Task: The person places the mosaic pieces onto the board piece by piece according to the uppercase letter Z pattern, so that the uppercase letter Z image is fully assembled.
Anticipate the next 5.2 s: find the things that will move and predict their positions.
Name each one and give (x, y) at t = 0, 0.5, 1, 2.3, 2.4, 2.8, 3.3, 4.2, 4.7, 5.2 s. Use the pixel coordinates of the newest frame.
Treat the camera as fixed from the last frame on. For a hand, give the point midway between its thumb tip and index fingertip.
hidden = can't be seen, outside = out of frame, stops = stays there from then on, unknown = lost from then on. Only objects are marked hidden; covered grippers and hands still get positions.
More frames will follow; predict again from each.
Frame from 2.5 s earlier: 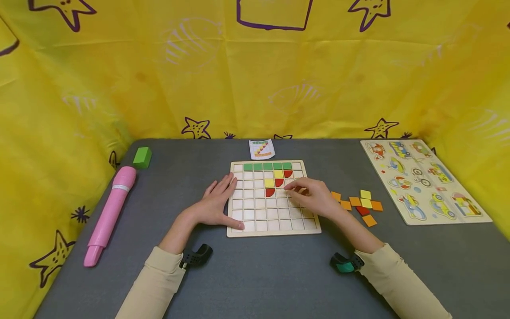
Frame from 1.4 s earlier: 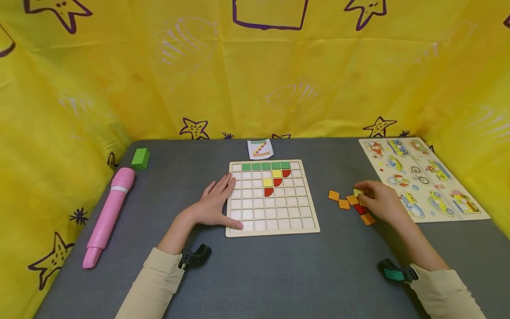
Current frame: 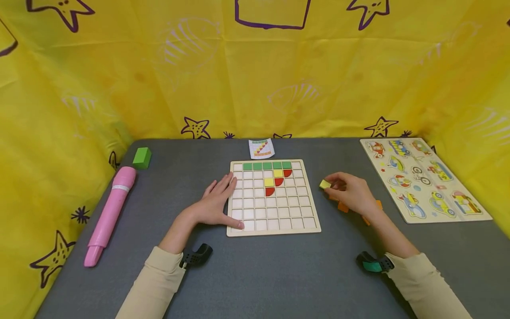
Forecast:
yellow square tile: (325, 184) (284, 191) (261, 192) stops
red quarter-circle tile: (362, 210) (362, 210) (362, 210) (362, 210) (362, 210) (361, 209) (359, 209) (332, 222) (329, 222) (327, 222)
orange square tile: (343, 207) (343, 207) (343, 207) (343, 207) (343, 207) (343, 207) (343, 207) (326, 212) stops
right hand: (324, 186) (282, 194) (259, 196) (306, 200) (316, 201) (349, 203) (354, 210) (333, 227) (328, 226) (326, 226)

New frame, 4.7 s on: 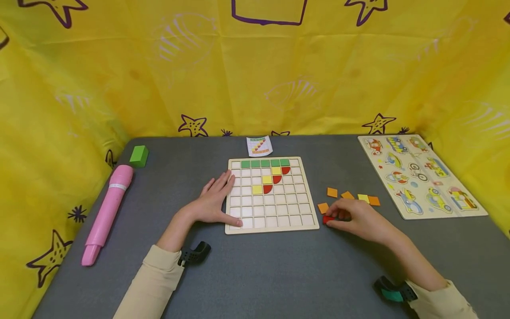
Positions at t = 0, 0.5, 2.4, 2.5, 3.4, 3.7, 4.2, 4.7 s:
red quarter-circle tile: (328, 220) (325, 219) (257, 200) stops
yellow square tile: (363, 198) (363, 198) (363, 198) (363, 198) (363, 198) (363, 198) (358, 200) (340, 196)
right hand: (326, 224) (324, 223) (258, 199) (259, 198) (337, 198) (357, 199) (356, 201) (340, 200)

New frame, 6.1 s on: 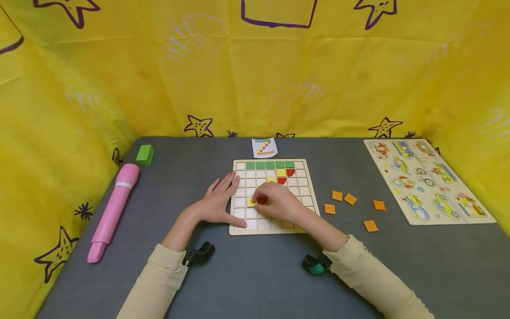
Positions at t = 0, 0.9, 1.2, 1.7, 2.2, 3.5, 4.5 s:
orange square tile: (330, 209) (330, 209) (330, 209) (329, 208) (323, 203) (254, 210) (251, 211)
right hand: (251, 206) (271, 205) (309, 210) (331, 213) (324, 207) (254, 216) (265, 211)

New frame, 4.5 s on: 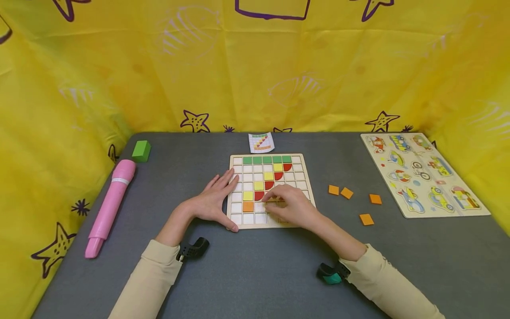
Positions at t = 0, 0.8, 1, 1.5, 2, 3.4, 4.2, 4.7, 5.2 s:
orange square tile: (334, 190) (334, 190) (333, 189) (333, 190) (312, 191) (260, 206) stops
right hand: (262, 207) (327, 194) (334, 193) (335, 192) (312, 193) (259, 210) (281, 205) (323, 201) (346, 196)

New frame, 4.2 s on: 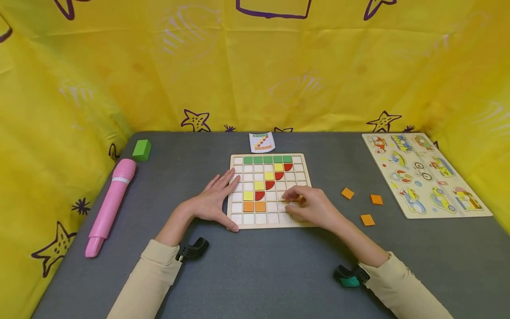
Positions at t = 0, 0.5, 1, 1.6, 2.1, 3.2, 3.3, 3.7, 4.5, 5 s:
orange square tile: (347, 193) (347, 193) (347, 193) (337, 192) (306, 196) (272, 206) stops
right hand: (282, 205) (324, 201) (347, 196) (337, 196) (307, 199) (271, 209) (271, 209) (283, 207) (355, 219) (357, 219)

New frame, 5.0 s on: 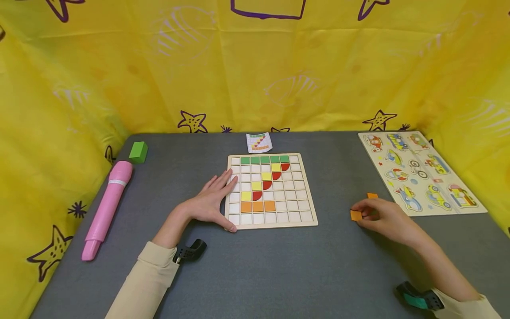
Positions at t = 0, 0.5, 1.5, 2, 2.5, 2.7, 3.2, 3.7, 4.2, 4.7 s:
orange square tile: (356, 215) (342, 212) (285, 206) (282, 206) stops
orange square tile: (373, 197) (373, 197) (373, 197) (373, 197) (373, 197) (373, 197) (373, 197) (373, 198) (350, 198) (340, 197)
right hand: (354, 218) (341, 214) (286, 210) (282, 209) (284, 208) (294, 206) (336, 200) (361, 199) (348, 200) (339, 198)

